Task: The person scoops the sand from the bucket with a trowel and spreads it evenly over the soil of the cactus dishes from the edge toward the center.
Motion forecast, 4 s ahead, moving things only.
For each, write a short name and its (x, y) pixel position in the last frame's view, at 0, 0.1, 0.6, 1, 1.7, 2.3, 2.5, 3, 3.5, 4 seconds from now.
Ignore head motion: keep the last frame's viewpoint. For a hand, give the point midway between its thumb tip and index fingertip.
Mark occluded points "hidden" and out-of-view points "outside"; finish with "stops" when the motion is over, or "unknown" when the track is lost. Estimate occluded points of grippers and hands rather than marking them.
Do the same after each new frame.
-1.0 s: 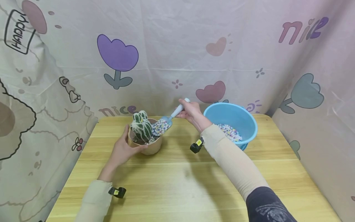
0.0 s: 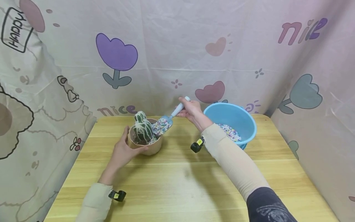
left hand: (131, 137) (130, 137) (133, 135) (134, 137) (139, 137) (134, 136) (136, 135) (137, 136) (143, 136) (142, 136)

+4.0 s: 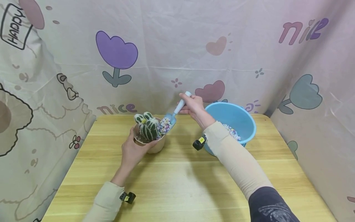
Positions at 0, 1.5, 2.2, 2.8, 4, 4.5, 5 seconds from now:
light blue trowel: (174, 114) (175, 114) (175, 113) (176, 112) (176, 109) (180, 108) (189, 103)
left hand: (141, 134) (139, 133) (140, 133) (138, 132) (141, 132) (142, 132) (123, 121)
right hand: (177, 95) (179, 95) (176, 93) (177, 92) (177, 89) (183, 88) (195, 84)

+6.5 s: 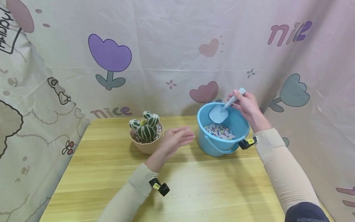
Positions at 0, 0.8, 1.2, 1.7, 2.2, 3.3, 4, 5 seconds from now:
light blue trowel: (225, 107) (224, 114) (221, 116) (218, 120) (217, 122) (219, 126) (222, 124) (226, 116)
left hand: (187, 129) (197, 125) stops
right hand: (230, 91) (223, 101) (218, 104) (217, 106) (216, 107) (217, 109) (221, 106) (232, 99)

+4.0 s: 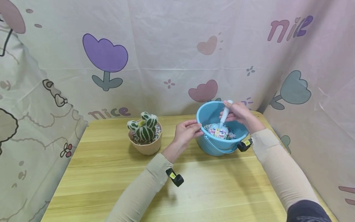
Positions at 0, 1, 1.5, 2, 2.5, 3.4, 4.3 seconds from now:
light blue trowel: (221, 123) (226, 116) (225, 114) (223, 112) (218, 110) (197, 109) (180, 114)
left hand: (197, 124) (197, 124) (198, 124) (197, 123) (190, 112) (150, 101) (118, 122)
right hand: (220, 105) (232, 98) (233, 96) (233, 94) (227, 92) (207, 90) (190, 94)

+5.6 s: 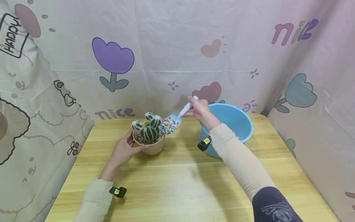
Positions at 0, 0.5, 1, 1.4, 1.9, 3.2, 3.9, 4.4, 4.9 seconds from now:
left hand: (135, 136) (136, 137) (137, 135) (139, 135) (141, 137) stops

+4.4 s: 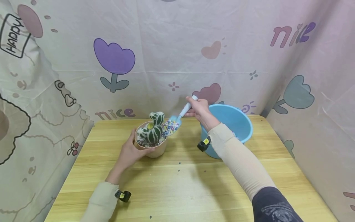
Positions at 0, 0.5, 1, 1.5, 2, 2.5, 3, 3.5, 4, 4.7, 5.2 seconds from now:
right hand: (184, 99) (184, 99) (184, 98) (184, 99) (185, 98) (184, 99) (183, 99) (181, 99) (180, 100) stops

